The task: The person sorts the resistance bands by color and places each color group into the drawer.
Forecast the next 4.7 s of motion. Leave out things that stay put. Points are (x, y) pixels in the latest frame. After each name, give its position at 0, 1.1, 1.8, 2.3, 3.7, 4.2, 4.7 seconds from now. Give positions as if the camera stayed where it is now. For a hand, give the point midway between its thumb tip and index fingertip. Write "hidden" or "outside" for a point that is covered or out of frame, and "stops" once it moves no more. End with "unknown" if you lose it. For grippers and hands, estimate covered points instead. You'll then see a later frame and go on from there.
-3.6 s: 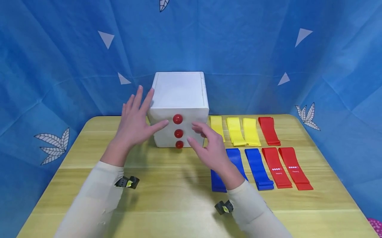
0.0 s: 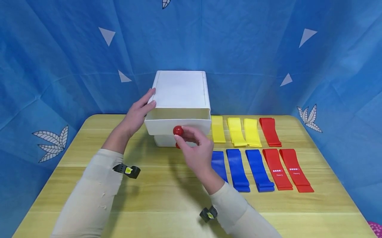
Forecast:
white drawer with red knob: (178, 128) (178, 138) (178, 146) (177, 154) (177, 160) stops
right hand: (179, 132) (179, 143) (179, 151) (179, 160) (207, 169) (222, 159) (220, 153)

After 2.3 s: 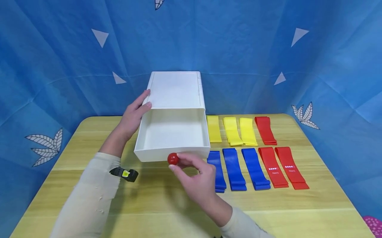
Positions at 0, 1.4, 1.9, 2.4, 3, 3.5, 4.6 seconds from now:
right hand: (174, 160) (203, 168) (217, 159) (216, 152) (215, 150) (214, 150) (214, 156)

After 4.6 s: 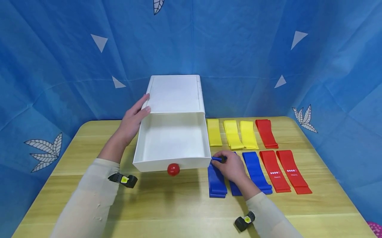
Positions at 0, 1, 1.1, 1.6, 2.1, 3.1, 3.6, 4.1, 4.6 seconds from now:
blue resistance band: (217, 177) (215, 175) (215, 174) (215, 165) (219, 150) (221, 116) (193, 117) (157, 138) (162, 143)
right hand: (214, 159) (217, 158) (217, 157) (220, 152) (223, 142) (231, 103) (204, 101) (164, 123) (166, 128)

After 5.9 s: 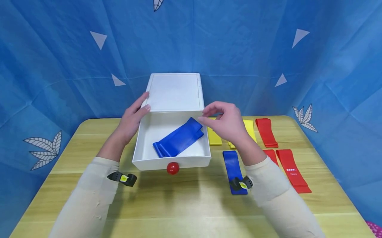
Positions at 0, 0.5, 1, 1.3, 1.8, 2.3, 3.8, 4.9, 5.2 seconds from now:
blue resistance band: (234, 171) (234, 171) (234, 171) (234, 171) (234, 171) (234, 171) (231, 165) (226, 121) hidden
right hand: (202, 116) (215, 120) (224, 133) (227, 139) (230, 147) (230, 151) (233, 149) (238, 109) unknown

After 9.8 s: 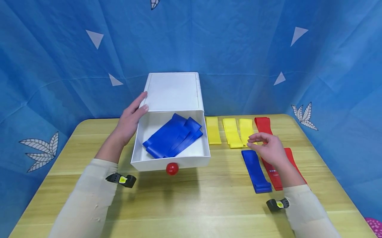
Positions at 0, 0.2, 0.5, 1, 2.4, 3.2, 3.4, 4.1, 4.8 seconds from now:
blue resistance band: (255, 171) (255, 171) (255, 171) (255, 171) (253, 170) (239, 137) (235, 131) (224, 100) (182, 115)
right hand: (249, 140) (250, 143) (250, 147) (250, 151) (250, 150) (250, 127) (248, 121) (236, 90) (190, 99)

